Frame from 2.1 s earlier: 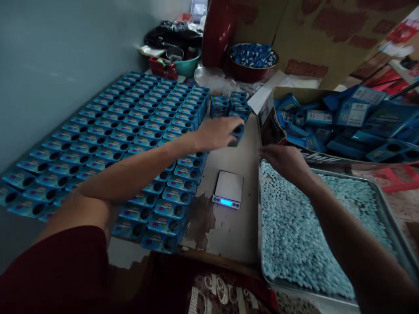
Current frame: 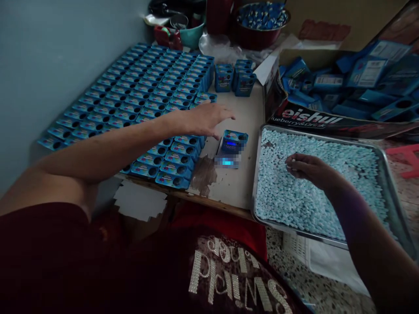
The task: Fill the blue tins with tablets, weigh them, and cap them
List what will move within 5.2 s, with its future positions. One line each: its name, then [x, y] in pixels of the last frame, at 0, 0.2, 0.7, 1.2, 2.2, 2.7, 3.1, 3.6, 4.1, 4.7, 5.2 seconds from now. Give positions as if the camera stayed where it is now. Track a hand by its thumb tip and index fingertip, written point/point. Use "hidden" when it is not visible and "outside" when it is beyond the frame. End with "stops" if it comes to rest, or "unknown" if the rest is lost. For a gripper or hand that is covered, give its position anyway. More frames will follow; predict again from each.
blue tin: [233, 143] [233, 143] [239, 139] [272, 132] [229, 139] [232, 139] [229, 138] [229, 138] [229, 138] [241, 119] [215, 90]
left hand: [222, 139]/[234, 121] [223, 144]/[235, 127] [236, 145]/[240, 136] [266, 144]/[282, 147] [228, 145]/[229, 132] [241, 140]/[243, 128] [234, 124]/[234, 116] [221, 115]/[220, 107] [219, 124]/[221, 112] [234, 121]/[246, 115] [216, 96]/[223, 93]
right hand: [283, 163]/[288, 164] [270, 150]/[277, 151] [266, 147]/[270, 148] [285, 146]/[280, 148] [281, 153]/[281, 153] [264, 148]/[266, 145] [261, 143]/[262, 142] [242, 124]/[245, 124] [243, 124]/[247, 124] [265, 154]/[264, 149] [237, 74]/[233, 72]

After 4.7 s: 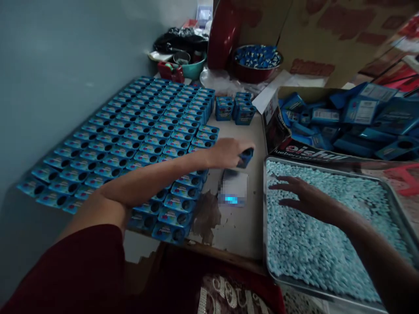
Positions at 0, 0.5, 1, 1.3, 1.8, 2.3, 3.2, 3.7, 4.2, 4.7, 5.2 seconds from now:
blue tin: [245, 157] [216, 124] [214, 125] [210, 124] stops
blue tin: [225, 110] [225, 110] [232, 147] [240, 180] [240, 184] stops
handful of pale blue tablets: hidden hidden hidden hidden hidden [295, 204] [262, 178] [257, 181] [282, 198] [267, 190] [257, 185]
left hand: [237, 157]/[250, 152] [217, 128]/[224, 125] [221, 130]/[223, 121] [216, 127]/[218, 115] [221, 147]/[219, 140] [233, 164]/[237, 153] [225, 182]/[231, 166] [218, 179]/[226, 164] [232, 183]/[240, 168] [231, 190]/[238, 171] [227, 190]/[235, 172]
right hand: [274, 198]/[272, 190] [237, 108]/[233, 105] unknown

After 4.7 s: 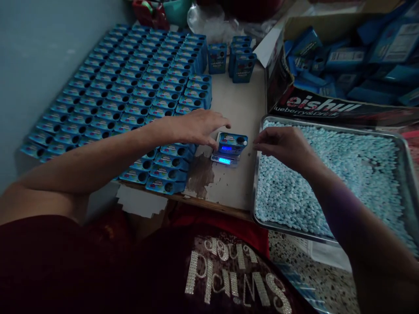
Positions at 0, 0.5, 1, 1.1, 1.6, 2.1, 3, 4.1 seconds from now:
handful of pale blue tablets: [259, 146] [248, 142] [243, 140] [242, 140] hidden hidden hidden hidden
left hand: [221, 148]/[230, 130] [218, 149]/[228, 132] [221, 148]/[232, 134] [222, 149]/[232, 134] [221, 149]/[230, 133] [223, 154]/[235, 133] [213, 143]/[220, 125] unknown
right hand: [250, 145]/[254, 146] [245, 142]/[245, 142] [244, 140]/[240, 143] [243, 139]/[238, 142] [255, 136]/[253, 137] [282, 176]/[276, 174] [243, 140]/[241, 138] [258, 141]/[261, 139]

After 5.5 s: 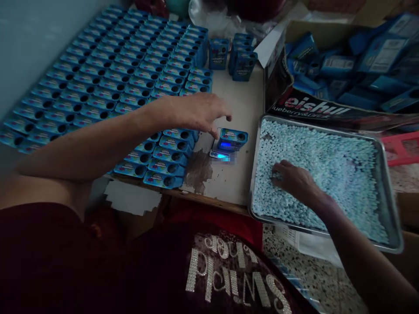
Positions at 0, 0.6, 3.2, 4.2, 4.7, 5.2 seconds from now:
blue tin: [218, 54] [218, 54] [238, 93] [231, 136] stops
left hand: [221, 138]/[230, 122] [221, 143]/[230, 130] [234, 95]/[244, 77] [219, 118]/[223, 106] [223, 130]/[232, 115] unknown
right hand: [276, 176]/[273, 173] [262, 155]/[273, 154] [289, 175]/[300, 162] [278, 162]/[279, 164] [261, 145]/[265, 144] [250, 131]/[247, 131]

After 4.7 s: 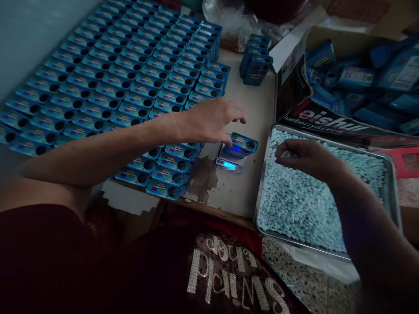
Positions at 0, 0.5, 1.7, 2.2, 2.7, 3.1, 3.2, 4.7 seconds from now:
blue tin: [241, 147] [241, 147] [241, 147] [241, 147] [271, 137] [282, 155] [282, 150] [244, 143]
right hand: [272, 159]/[276, 158] [262, 144]/[258, 143] [304, 148]/[306, 144] [284, 150]/[286, 156] [302, 151]/[291, 156] [292, 155]/[286, 156] stops

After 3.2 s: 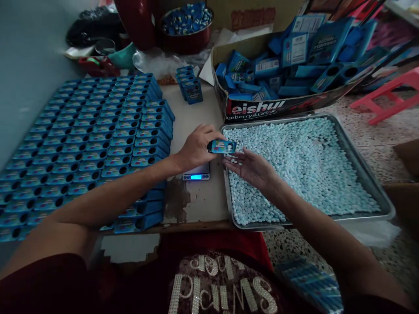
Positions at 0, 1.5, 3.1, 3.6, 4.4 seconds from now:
blue tin: [222, 147] [194, 153] [198, 153] [161, 84] [162, 96]
blue tin: [193, 92] [193, 92] [193, 92] [189, 90] [190, 147]
left hand: [219, 148]/[224, 142] [192, 160]/[199, 142] [198, 159]/[203, 151] [160, 82]/[161, 69] [173, 102]/[169, 88]
right hand: [238, 148]/[235, 150] [237, 146]/[237, 147] [196, 146]/[196, 147] [197, 91]/[195, 78] [194, 142]/[197, 145]

